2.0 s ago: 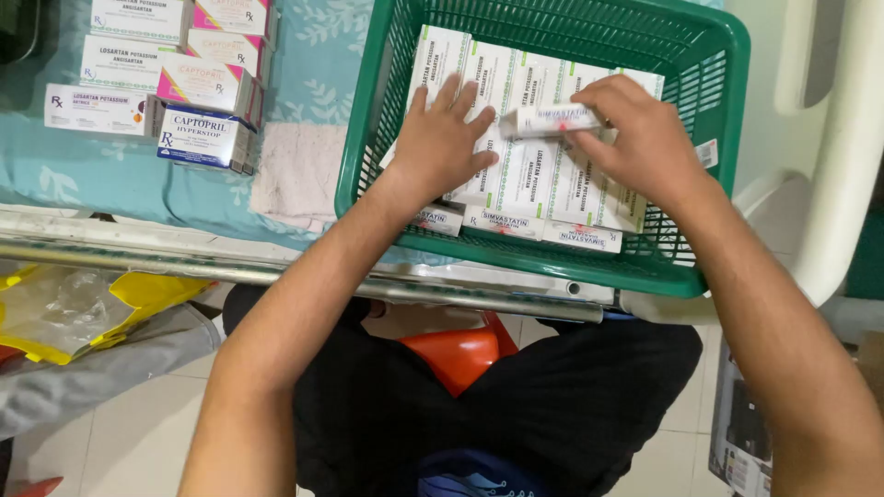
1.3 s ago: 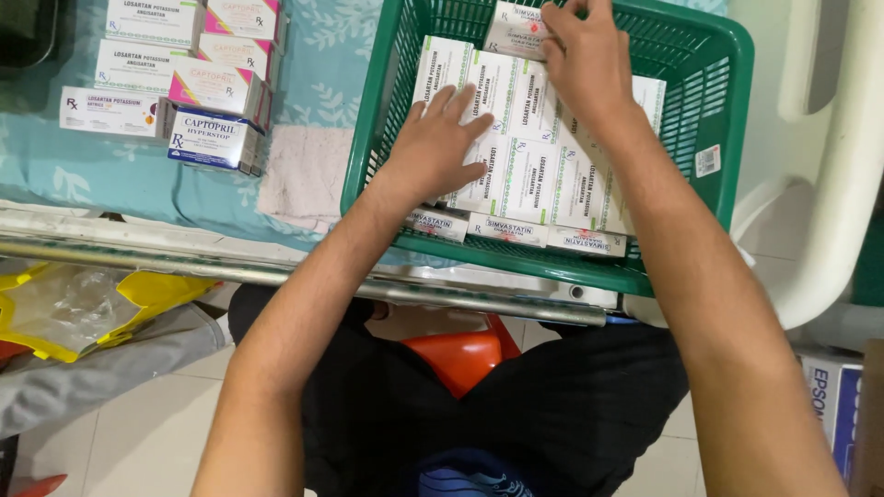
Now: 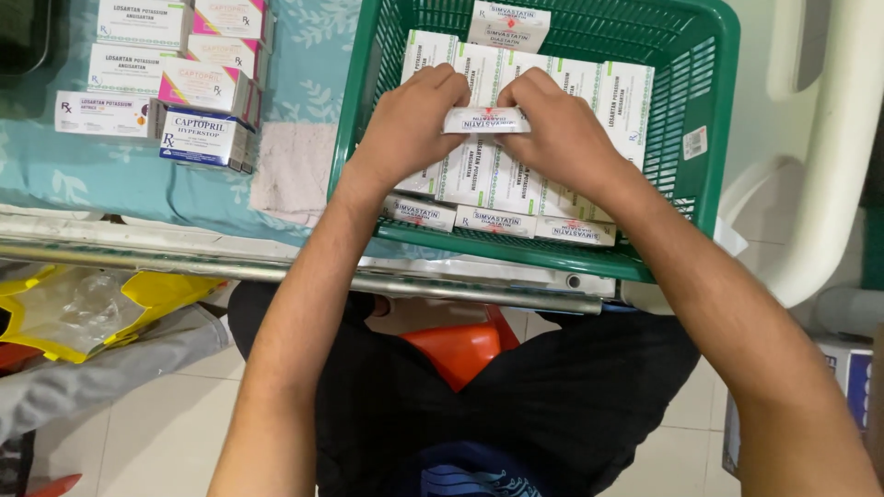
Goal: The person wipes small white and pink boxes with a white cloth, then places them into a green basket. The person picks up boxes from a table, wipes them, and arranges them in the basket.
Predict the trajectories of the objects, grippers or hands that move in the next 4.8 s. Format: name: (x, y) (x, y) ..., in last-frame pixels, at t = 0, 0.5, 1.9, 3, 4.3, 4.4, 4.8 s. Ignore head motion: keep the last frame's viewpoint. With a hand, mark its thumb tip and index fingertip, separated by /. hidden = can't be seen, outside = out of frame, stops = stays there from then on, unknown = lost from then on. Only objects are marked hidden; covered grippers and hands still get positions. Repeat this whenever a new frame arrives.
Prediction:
white Simvastatin box: (486, 120) (517, 98) (580, 26) stops
left hand: (460, 132)/(457, 105) (472, 167)/(484, 147) (459, 158)/(454, 77) (481, 45)/(506, 23) (458, 43)/outside (459, 41)/outside (460, 36)/outside
right hand: (501, 140)/(510, 113) (536, 118)/(564, 41) (613, 30)/(613, 3) (604, 39)/(609, 6) (610, 46)/(621, 19) (613, 45)/(620, 19) (606, 46)/(611, 23)

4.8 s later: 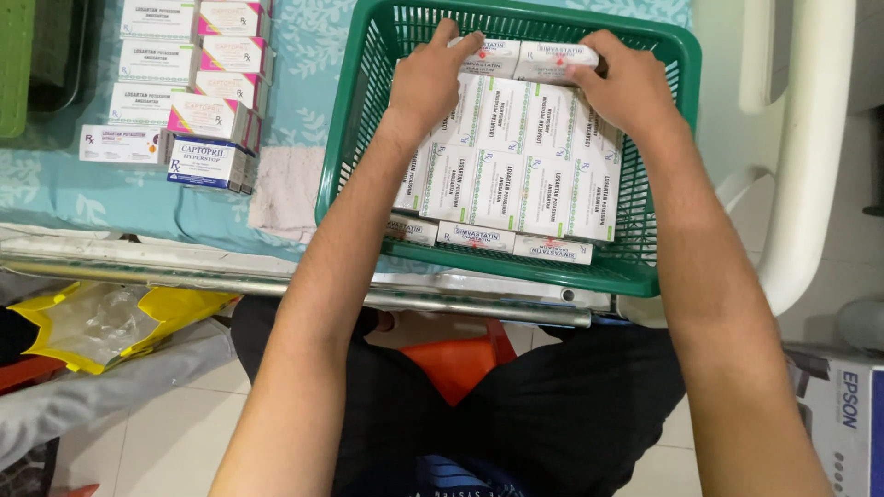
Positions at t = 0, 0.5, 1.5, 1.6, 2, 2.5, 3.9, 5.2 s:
left hand: (445, 73)/(476, 36) (443, 62)/(467, 42) (466, 60)/(474, 54) (466, 58)/(474, 52) (461, 63)/(476, 43) (462, 69)/(467, 32) (432, 253)/(419, 221) (408, 215)/(392, 214)
right hand: (578, 73)/(582, 53) (583, 60)/(592, 47) (580, 70)/(592, 63) (580, 71)/(591, 64) (569, 73)/(577, 55) (558, 81)/(568, 48) (539, 226)/(534, 216) (515, 256)/(518, 230)

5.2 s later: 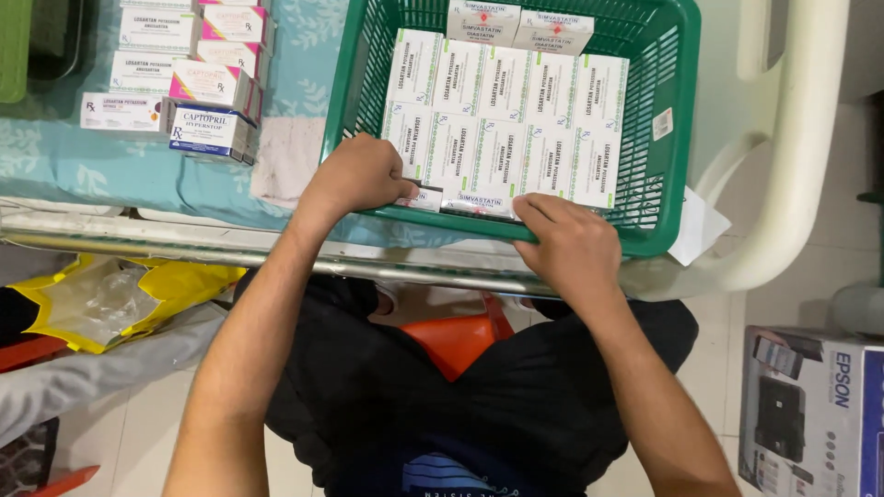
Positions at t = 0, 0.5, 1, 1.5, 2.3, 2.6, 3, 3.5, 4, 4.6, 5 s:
white Simvastatin box: (483, 21) (483, 21) (483, 21) (483, 21) (490, 29) (486, 30) (464, 27) stops
white Simvastatin box: (554, 32) (554, 32) (554, 32) (554, 32) (561, 34) (555, 36) (536, 39) stops
white cloth: (286, 159) (286, 159) (286, 159) (286, 159) (286, 159) (286, 159) (286, 159) (286, 159) (287, 158) (304, 261) (426, 307)
left hand: (409, 192)/(393, 192) (408, 192)/(393, 191) (474, 243)/(464, 221) (485, 199)/(469, 186) (487, 65)/(493, 25) (491, 65)/(490, 27) (469, 105)/(475, 66) (334, 249)/(299, 195) (310, 208)/(307, 178) (327, 297)/(313, 289) (389, 296)/(358, 262)
right hand: (514, 233)/(517, 208) (525, 245)/(515, 203) (529, 246)/(525, 210) (544, 90)/(547, 55) (538, 85)/(535, 32) (532, 88)/(532, 35) (570, 93)/(576, 43) (586, 320)/(573, 311) (444, 329)/(431, 323) (447, 303)/(404, 266) (445, 292)/(428, 270)

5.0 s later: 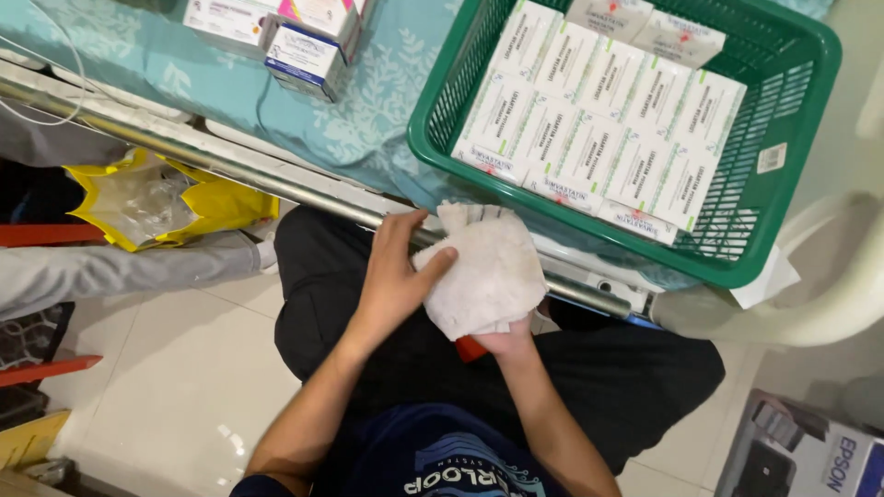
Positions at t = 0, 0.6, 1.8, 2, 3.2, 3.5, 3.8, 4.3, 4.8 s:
white cloth: (483, 273) (469, 261) (508, 319) (530, 319) (580, 291) (544, 231) (531, 240) (582, 221) (635, 205)
pink and white Captopril box: (318, 11) (318, 11) (318, 11) (318, 11) (440, 82) (556, 163) (558, 166) (572, 174) (587, 182)
left hand: (455, 252)/(429, 213) (467, 274)/(461, 269) (374, 164)/(373, 159) (276, 92)/(258, 78) (462, 132)/(404, 30) (549, 234)/(548, 145) (544, 227)/(544, 132) (597, 261)/(592, 167) (593, 246)/(574, 131)
right hand: (502, 266)/(486, 241) (537, 283)/(560, 237) (530, 310)/(513, 303) (553, 310)/(534, 301) (610, 306)/(610, 266) (505, 281)/(555, 188) (492, 280)/(510, 217) (562, 238)/(615, 175) (628, 196)/(632, 175)

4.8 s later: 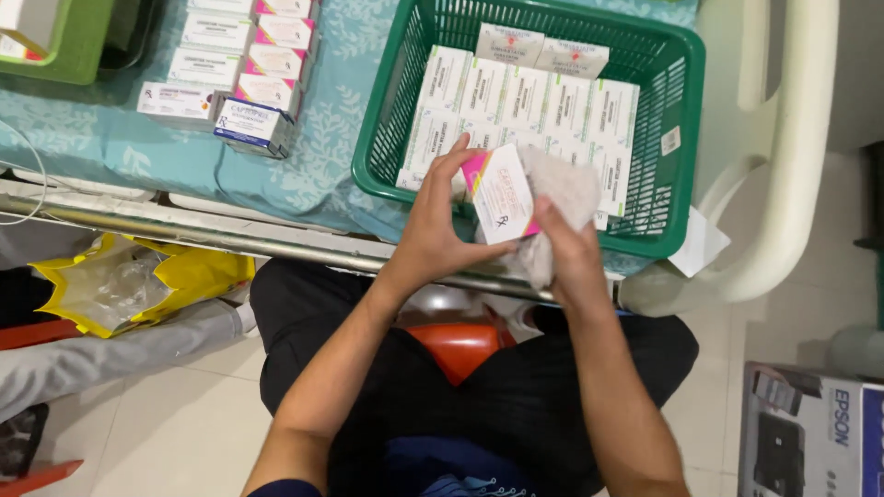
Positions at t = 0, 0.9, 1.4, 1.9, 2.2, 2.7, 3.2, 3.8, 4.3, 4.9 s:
white cloth: (559, 207) (530, 214) (542, 222) (483, 222) (482, 196) (592, 148) (562, 214) (587, 153) (508, 221) (550, 232)
pink and white Captopril box: (500, 193) (507, 256) (485, 228) (543, 162) (506, 121) (545, 185) (526, 179) (540, 226) (534, 156) (504, 191)
left hand: (519, 247)/(476, 152) (503, 299)/(510, 200) (492, 289)/(494, 179) (475, 190)/(503, 166) (452, 158)/(476, 149) (525, 214)/(533, 167) (489, 166)/(526, 146) (514, 192)/(546, 194) (514, 181)/(519, 160) (464, 146)/(484, 111)
right hand: (541, 199)/(547, 181) (498, 226)/(497, 192) (505, 267)/(552, 160) (443, 273)/(444, 207) (453, 231)/(439, 191) (616, 129)/(578, 115) (513, 241)/(585, 180) (593, 148)/(601, 113) (473, 223)/(503, 183) (518, 235)/(529, 199)

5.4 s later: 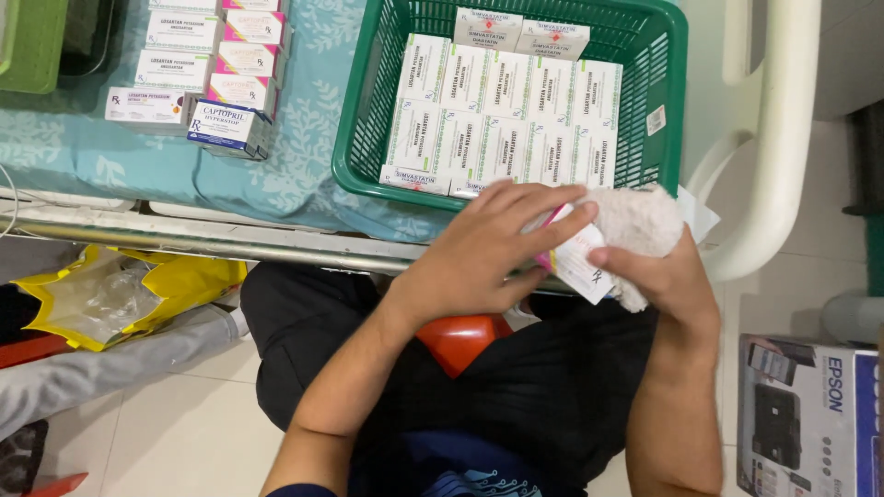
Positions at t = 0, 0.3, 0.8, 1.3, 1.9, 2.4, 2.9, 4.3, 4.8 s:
white cloth: (635, 235) (675, 252) (660, 334) (658, 326) (660, 328) (662, 333) (661, 331) (563, 209) (521, 176)
pink and white Captopril box: (573, 253) (527, 131) (457, 55) (452, 27) (444, 29) (416, 35) stops
pink and white Captopril box: (240, 92) (240, 92) (240, 92) (240, 92) (240, 92) (240, 92) (250, 118) (528, 173) (469, 176)
blue and white Captopril box: (224, 126) (224, 126) (224, 126) (224, 126) (224, 126) (224, 126) (202, 122) (192, 127) (192, 127)
left hand: (536, 273)/(594, 212) (509, 172)/(488, 111) (426, 107)/(435, 45) (421, 52)/(436, 21) (410, 72)/(442, 11) (296, 79)/(287, 75) (261, 129)/(262, 129) (511, 251)/(546, 184) (455, 198)/(494, 147)
right hand: (603, 264)/(606, 207) (676, 254)/(681, 221) (646, 336)/(661, 327) (648, 325)/(659, 318) (651, 328)/(661, 322) (654, 333)/(661, 324) (651, 330)/(657, 322) (519, 226)/(563, 147) (474, 211)/(510, 122)

